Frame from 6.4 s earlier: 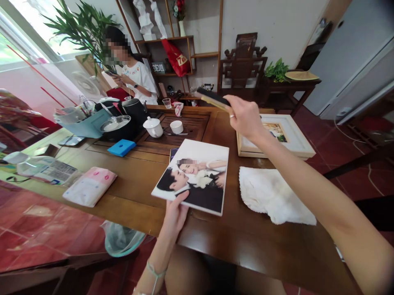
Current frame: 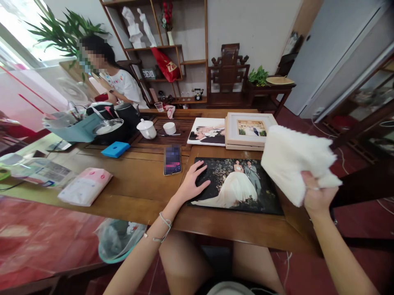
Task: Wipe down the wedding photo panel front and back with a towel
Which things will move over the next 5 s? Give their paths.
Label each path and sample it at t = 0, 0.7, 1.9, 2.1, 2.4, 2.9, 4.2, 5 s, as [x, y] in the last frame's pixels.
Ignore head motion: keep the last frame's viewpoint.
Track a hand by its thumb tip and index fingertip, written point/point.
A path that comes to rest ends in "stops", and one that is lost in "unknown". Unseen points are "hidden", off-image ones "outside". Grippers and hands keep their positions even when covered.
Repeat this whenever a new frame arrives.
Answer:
white towel: [297, 162] [252, 175] [251, 174] [242, 204] [263, 167] [251, 185] [226, 209] [239, 193]
right hand: [304, 171]/[309, 166] [257, 188]/[246, 172] [247, 191]/[236, 180] [248, 224]/[229, 206] [260, 180]/[247, 163] [258, 206]/[235, 187] [219, 228]/[203, 209] [233, 210]/[219, 192]

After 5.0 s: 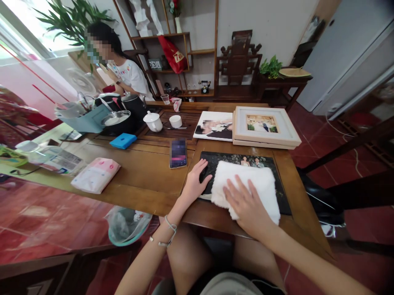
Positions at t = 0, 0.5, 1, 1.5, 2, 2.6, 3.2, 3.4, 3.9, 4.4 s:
white towel: [245, 189] [269, 165] [270, 183] [234, 191] [278, 191] [281, 178] [244, 174] [271, 169] [221, 155] [279, 172]
right hand: [239, 206]/[225, 187] [255, 177]/[246, 162] [275, 206]/[251, 187] [225, 207]/[214, 189] [255, 206]/[247, 184] [268, 187]/[256, 170] [243, 192]/[224, 176] [263, 180]/[250, 165] [210, 163]/[204, 159] [274, 189]/[257, 174]

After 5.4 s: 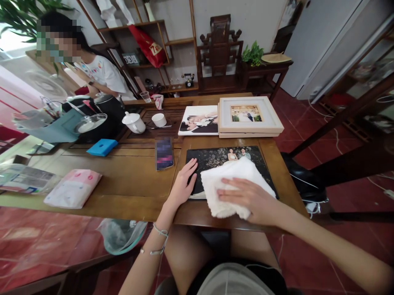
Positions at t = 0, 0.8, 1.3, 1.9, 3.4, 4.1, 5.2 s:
white towel: [235, 188] [253, 190] [256, 161] [254, 151] [243, 160] [241, 156] [239, 179]
right hand: [246, 208]/[218, 195] [272, 204]/[239, 190] [264, 180]/[242, 165] [253, 165]/[238, 150] [234, 175]/[225, 158] [236, 170]/[225, 157] [244, 200]/[221, 183]

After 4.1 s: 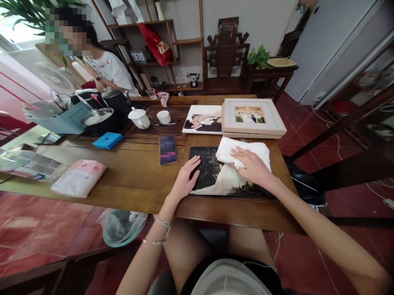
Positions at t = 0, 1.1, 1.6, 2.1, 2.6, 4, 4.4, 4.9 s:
white towel: [244, 155] [241, 177] [258, 152] [240, 173] [248, 187] [249, 177] [242, 167] [250, 186]
right hand: [238, 169]/[227, 156] [245, 198]/[223, 180] [251, 165]/[241, 150] [245, 192]/[224, 176] [254, 209]/[229, 191] [257, 198]/[231, 180] [254, 182]/[233, 170] [265, 206]/[237, 188]

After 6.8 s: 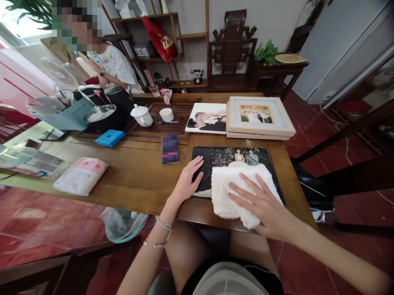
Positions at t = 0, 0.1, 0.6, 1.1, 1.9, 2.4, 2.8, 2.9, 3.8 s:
white towel: [243, 192] [243, 198] [234, 152] [234, 179] [228, 177] [212, 146] [251, 151] [262, 153] [242, 164]
right hand: [260, 216]/[229, 194] [263, 223]/[228, 201] [237, 170]/[222, 156] [246, 208]/[220, 187] [231, 200]/[212, 182] [206, 157]/[198, 148] [244, 163]/[235, 152] [255, 166]/[244, 155] [246, 183]/[227, 171]

